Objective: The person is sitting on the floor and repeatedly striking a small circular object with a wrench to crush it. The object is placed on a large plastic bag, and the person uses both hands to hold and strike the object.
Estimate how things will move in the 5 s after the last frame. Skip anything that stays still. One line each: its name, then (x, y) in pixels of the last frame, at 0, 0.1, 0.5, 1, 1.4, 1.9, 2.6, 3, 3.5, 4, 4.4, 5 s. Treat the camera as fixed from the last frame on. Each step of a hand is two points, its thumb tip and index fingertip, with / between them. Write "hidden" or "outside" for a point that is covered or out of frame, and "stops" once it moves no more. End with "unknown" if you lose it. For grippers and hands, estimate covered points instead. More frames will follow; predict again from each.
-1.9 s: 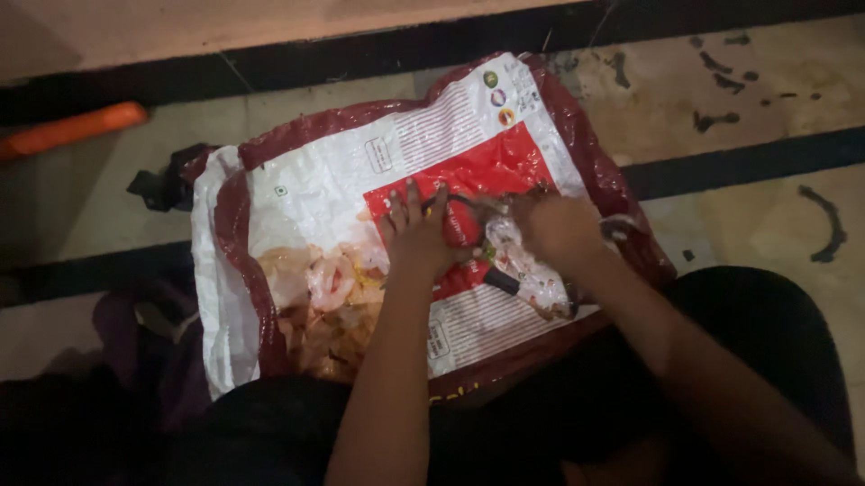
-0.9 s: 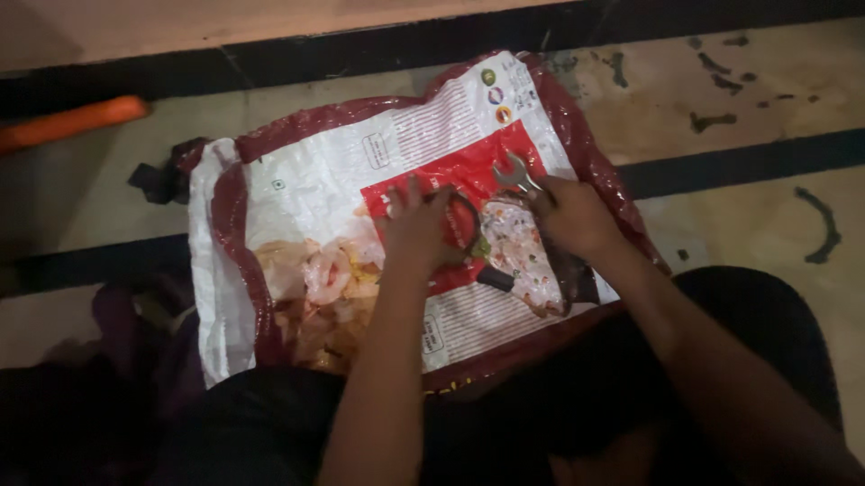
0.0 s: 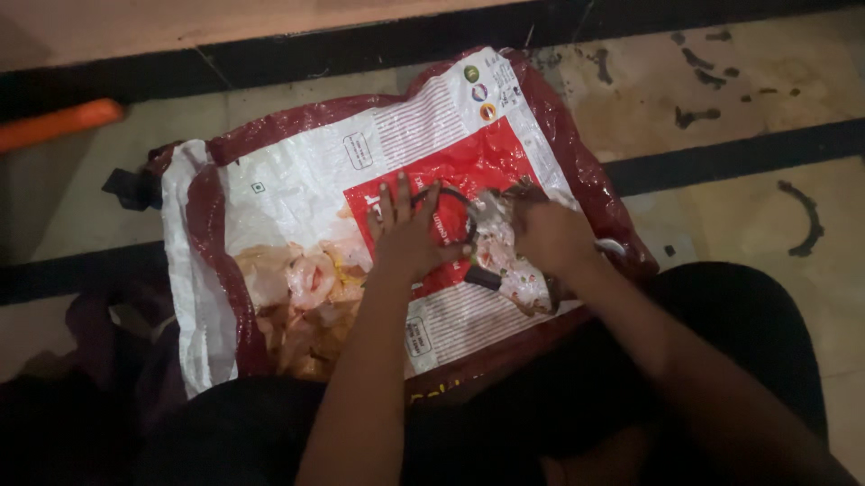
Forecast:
metal open-ended wrench: (545, 231) (537, 208) (545, 208) (543, 235) (542, 237) (554, 203) (546, 200) (544, 214) (542, 230) (540, 207) (536, 212) (543, 231)
right hand: (517, 229)/(519, 221) (514, 208)/(517, 200) (519, 220)/(520, 209) (521, 223)/(526, 220) (518, 229)/(519, 226) (519, 209)/(521, 205) (512, 206)/(516, 210) (513, 206)/(517, 205) (518, 220)/(519, 215) (512, 200)/(513, 195) (510, 208)/(514, 204) (509, 225)/(522, 226)

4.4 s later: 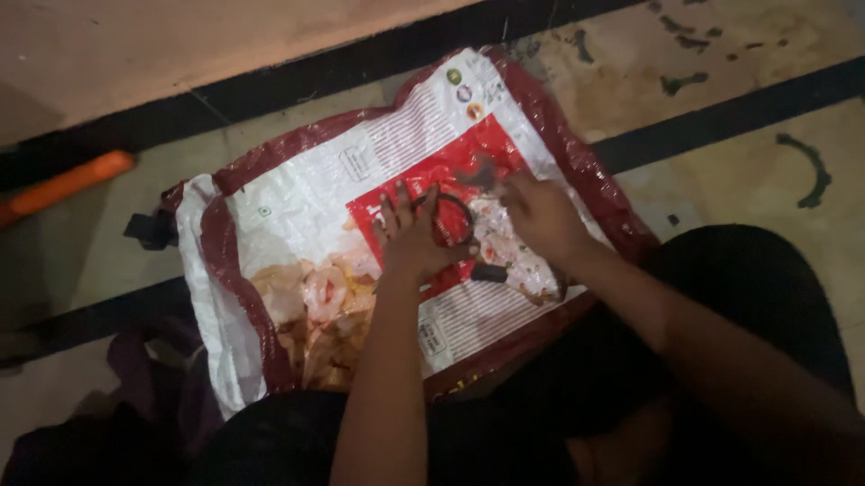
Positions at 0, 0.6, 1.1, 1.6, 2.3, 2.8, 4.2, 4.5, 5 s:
metal open-ended wrench: (527, 207) (538, 224) (529, 249) (534, 212) (544, 202) (530, 238) (534, 240) (532, 247) (546, 201)
right hand: (501, 205)/(505, 200) (503, 221)/(517, 222) (497, 230)/(510, 235) (506, 212)/(512, 215) (518, 206)/(515, 189) (503, 230)/(506, 228) (507, 231)/(512, 231) (498, 228)/(504, 228) (504, 200)/(508, 194)

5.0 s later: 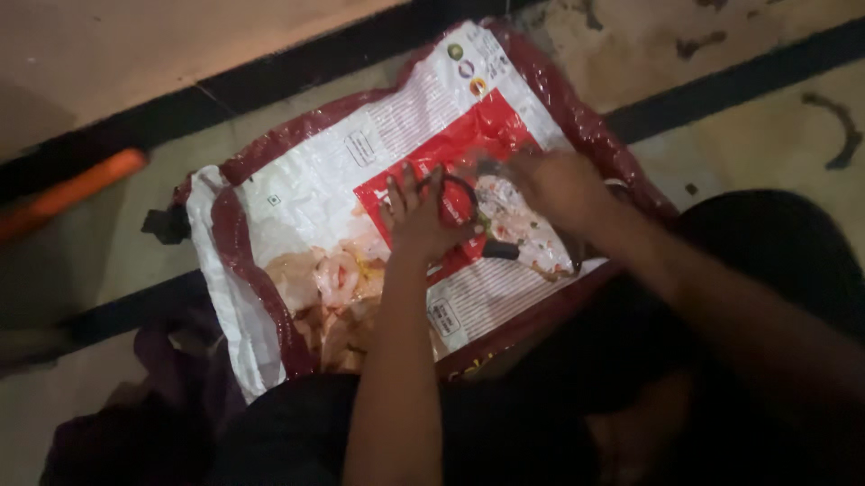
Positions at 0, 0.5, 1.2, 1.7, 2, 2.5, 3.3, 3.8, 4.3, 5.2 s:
metal open-ended wrench: (550, 180) (539, 236) (536, 225) (555, 201) (541, 236) (546, 196) (551, 185) (533, 173) (574, 164) (567, 244)
black ring: (446, 205) (440, 206) (440, 208) (446, 204) (445, 207) (449, 201) (444, 205) (441, 204) (449, 198) (469, 214)
left hand: (480, 232)/(434, 162) (465, 248)/(427, 163) (474, 243)/(432, 167) (478, 246)/(436, 165) (476, 248)/(437, 170) (477, 240)/(437, 161) (469, 240)/(434, 167) (462, 238)/(433, 164) (480, 221)/(422, 164) (478, 255)/(462, 176)
right hand: (507, 180)/(510, 174) (523, 253)/(526, 229) (531, 230)/(527, 219) (525, 193)/(533, 180) (523, 239)/(527, 232) (517, 202)/(515, 186) (524, 174)/(522, 154) (515, 163)/(514, 157) (555, 143)/(547, 124) (559, 255)/(546, 215)

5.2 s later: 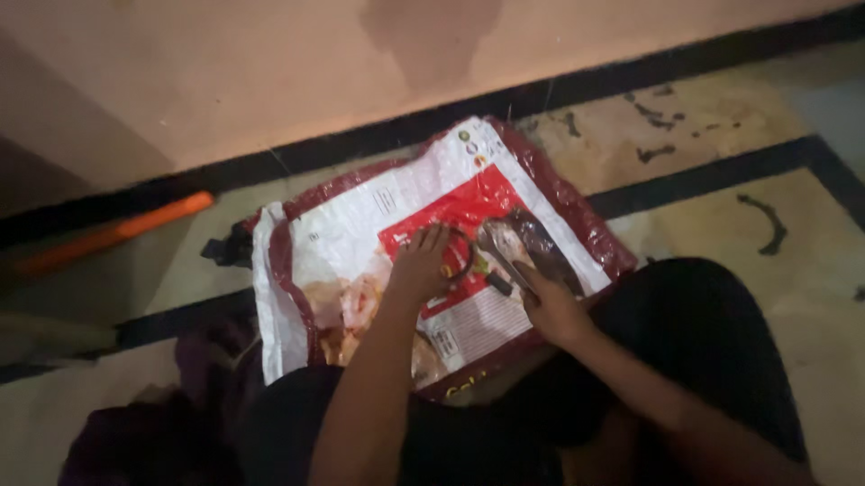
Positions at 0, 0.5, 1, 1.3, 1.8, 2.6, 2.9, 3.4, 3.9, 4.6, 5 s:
metal open-ended wrench: (523, 282) (496, 264) (491, 270) (493, 227) (487, 251) (496, 236) (493, 223) (504, 229) (497, 258) (492, 241) (495, 254)
left hand: (451, 290)/(442, 222) (450, 286)/(424, 223) stops
right hand: (517, 291)/(507, 257) (504, 286)/(486, 250) (500, 273)/(478, 240) (508, 259)/(494, 221) (503, 273)/(475, 240) (507, 267)/(493, 239) (508, 262)/(498, 226) (511, 259)/(497, 226) (509, 264)/(486, 229) (500, 256)/(504, 244) (501, 264)/(507, 262)

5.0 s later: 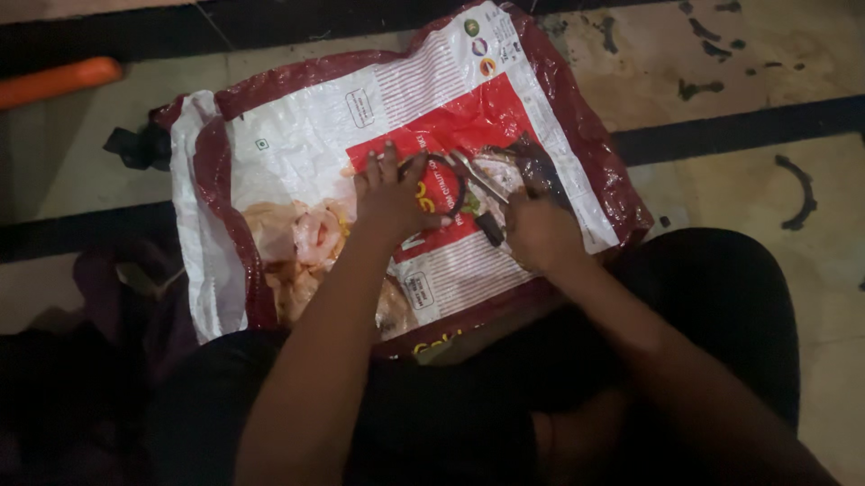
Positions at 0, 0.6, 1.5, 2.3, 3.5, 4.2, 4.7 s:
metal open-ended wrench: (503, 203) (509, 200) (506, 203) (520, 156) (509, 160) (502, 219) (498, 193)
right hand: (508, 215)/(515, 212) (508, 213)/(515, 209) (504, 215)/(513, 223) (515, 176)/(518, 177) (510, 180)/(520, 179) (484, 215)/(501, 220) (496, 196)/(509, 193)

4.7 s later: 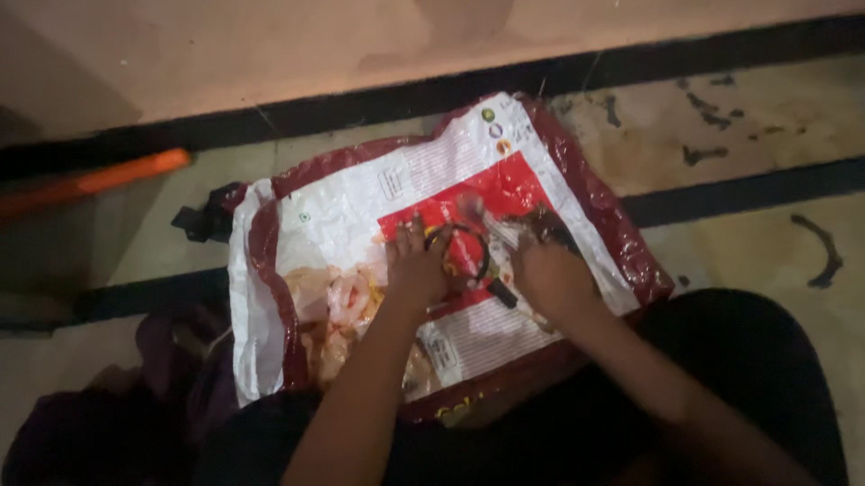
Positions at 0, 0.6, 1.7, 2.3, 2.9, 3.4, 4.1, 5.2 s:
metal open-ended wrench: (514, 251) (532, 241) (537, 253) (533, 229) (541, 233) (534, 238) (534, 250) (536, 241)
black ring: (457, 255) (453, 257) (448, 275) stops
left hand: (476, 284)/(448, 217) (476, 283)/(459, 224) (462, 319)/(456, 233) stops
right hand: (512, 254)/(524, 251) (516, 233)/(518, 225) (473, 263)/(482, 251) (481, 233)/(487, 232) (480, 248)/(496, 241) (475, 263)/(489, 255) (469, 262)/(484, 252) (473, 244)/(485, 244)

